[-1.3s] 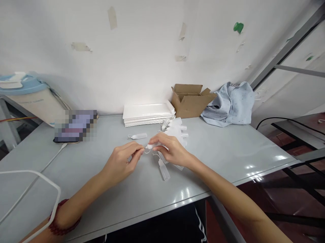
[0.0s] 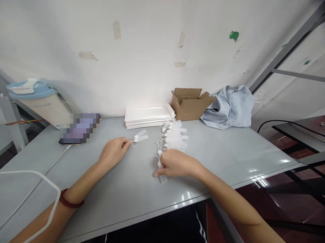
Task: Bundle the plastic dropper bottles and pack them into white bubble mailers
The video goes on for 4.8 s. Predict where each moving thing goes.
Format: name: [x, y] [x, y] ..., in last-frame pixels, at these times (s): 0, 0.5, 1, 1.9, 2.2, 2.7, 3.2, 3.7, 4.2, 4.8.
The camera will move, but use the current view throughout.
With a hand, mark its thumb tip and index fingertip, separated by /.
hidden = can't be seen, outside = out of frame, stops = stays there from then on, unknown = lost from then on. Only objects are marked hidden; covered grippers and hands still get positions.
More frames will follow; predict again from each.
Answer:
translucent dropper bottle with white cap: [162, 173] [158, 162] [158, 156] stops
left hand: [131, 142]/[127, 149] [142, 146]/[143, 149] [140, 141]/[144, 152] [144, 147]/[144, 157] [144, 146]/[144, 155] [144, 146]/[145, 154] [144, 149]/[147, 156] [147, 151]/[148, 160] [145, 146]/[147, 159] [146, 151]/[144, 160]
right hand: [156, 176]/[172, 174] [156, 165]/[167, 164] [157, 158]/[166, 159] [156, 156]/[161, 159] [155, 156]/[160, 158] [155, 156]/[161, 158] [155, 156]/[161, 157] [154, 158]/[161, 159] [154, 156]/[161, 158] [153, 155]/[160, 160]

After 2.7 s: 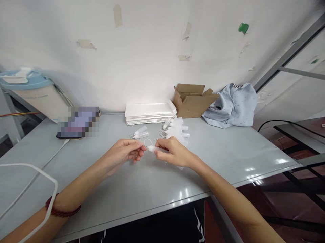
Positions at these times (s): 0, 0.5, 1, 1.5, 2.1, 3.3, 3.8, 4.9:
translucent dropper bottle with white cap: [157, 150] [157, 150] [158, 152] [157, 150] [158, 152] [152, 145] [143, 136] [148, 142]
translucent dropper bottle with white cap: hidden hidden hidden hidden hidden hidden [165, 155] [160, 150]
left hand: [145, 142]/[146, 151] [145, 146]/[148, 153] [148, 147]/[149, 157] [146, 143]/[148, 155] [147, 147]/[145, 157] [144, 146]/[142, 152] [136, 142]/[133, 148] [142, 138]/[144, 142]
right hand: [156, 153]/[162, 155] [156, 153]/[163, 154] [155, 156]/[163, 156] [156, 153]/[162, 155] [154, 152]/[161, 158] [153, 150]/[159, 148] [158, 155]/[166, 155] [158, 149]/[168, 153]

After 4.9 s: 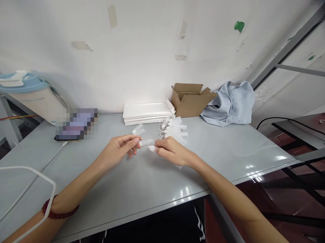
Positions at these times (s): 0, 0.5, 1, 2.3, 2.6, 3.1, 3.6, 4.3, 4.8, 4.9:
translucent dropper bottle with white cap: [157, 150] [158, 151] [157, 150] [159, 156] [159, 159] [159, 156] [159, 157] [159, 154] [150, 146] [146, 143]
left hand: [140, 138]/[142, 142] [141, 140]/[142, 147] [144, 146]/[143, 156] [148, 156]/[146, 166] [149, 160]/[145, 171] [145, 148]/[145, 158] [149, 157]/[147, 164] [148, 153]/[147, 158] [143, 154]/[140, 160] [140, 150]/[136, 157]
right hand: [156, 149]/[166, 153] [157, 150]/[166, 154] [158, 149]/[166, 154] [157, 155]/[167, 158] [156, 158]/[167, 159] [157, 154]/[166, 157] [157, 156]/[167, 157] [158, 152]/[165, 158] [160, 141]/[161, 143] [162, 142]/[163, 143]

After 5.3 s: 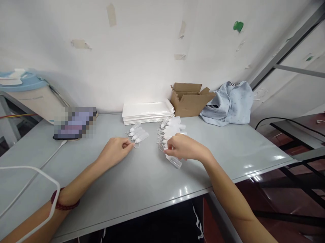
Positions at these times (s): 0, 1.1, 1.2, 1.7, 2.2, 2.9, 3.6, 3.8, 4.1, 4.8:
translucent dropper bottle with white cap: [174, 161] [160, 146] [160, 146] [159, 150] [159, 151] [159, 155] [160, 152] [160, 152] [160, 152] [159, 157]
left hand: [135, 144]/[126, 152] [143, 141]/[146, 139] [142, 140]/[145, 138] [146, 149]/[146, 152] [146, 149]/[146, 152] [148, 153]/[148, 157] [147, 150]/[148, 154] [147, 151]/[148, 154] [147, 151]/[148, 155] [149, 155]/[148, 162]
right hand: [168, 152]/[176, 157] [160, 145]/[168, 150] [161, 145]/[166, 151] [159, 150]/[166, 154] [159, 150]/[167, 154] [156, 155]/[166, 157] [160, 152]/[168, 155] [160, 152]/[168, 156] [159, 152]/[169, 155] [154, 157]/[166, 158]

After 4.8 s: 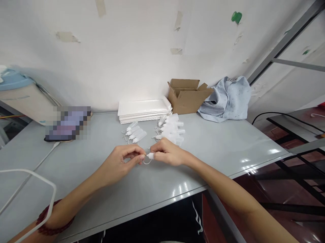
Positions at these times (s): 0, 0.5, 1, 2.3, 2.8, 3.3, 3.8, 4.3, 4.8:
translucent dropper bottle with white cap: [156, 156] [152, 146] [152, 145] [154, 144] [132, 126] [134, 129] stops
translucent dropper bottle with white cap: [166, 154] [166, 154] [166, 154] [166, 154] [166, 154] [166, 155] [157, 148] [157, 147] [153, 148]
left hand: [146, 155]/[145, 161] [141, 147]/[143, 148] [140, 146]/[140, 152] [137, 139]/[140, 149] [124, 130]/[123, 137] [121, 130]/[121, 133] [135, 138]/[139, 135] [141, 147]/[144, 146] [143, 152]/[144, 151]
right hand: [151, 157]/[164, 157] [147, 149]/[151, 151] [147, 147]/[148, 149] [147, 146]/[149, 150] [153, 147]/[159, 148] [165, 160]/[172, 157] [156, 148]/[165, 150] [157, 144]/[160, 155] [147, 147]/[153, 148]

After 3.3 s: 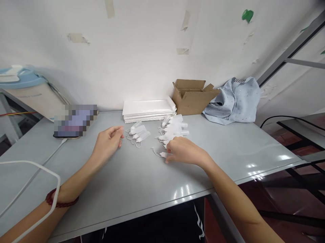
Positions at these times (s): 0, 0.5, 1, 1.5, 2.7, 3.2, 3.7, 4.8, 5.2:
translucent dropper bottle with white cap: [169, 156] [160, 149] [161, 148] [157, 149] [158, 144] [158, 144] [158, 145] [157, 149] [157, 146]
left hand: [125, 129]/[125, 132] [139, 138]/[143, 135] [145, 147]/[147, 146] [146, 152]/[147, 151] [144, 145]/[145, 150] [145, 145]/[145, 151] [145, 145]/[144, 152] [150, 150]/[148, 156] [144, 141]/[145, 150]
right hand: [168, 161]/[175, 159] [160, 148]/[168, 151] [161, 145]/[163, 156] [150, 148]/[156, 149] [150, 147]/[153, 151] [149, 148]/[155, 152] [150, 148]/[156, 153] [147, 154]/[156, 157] [148, 149]/[159, 154]

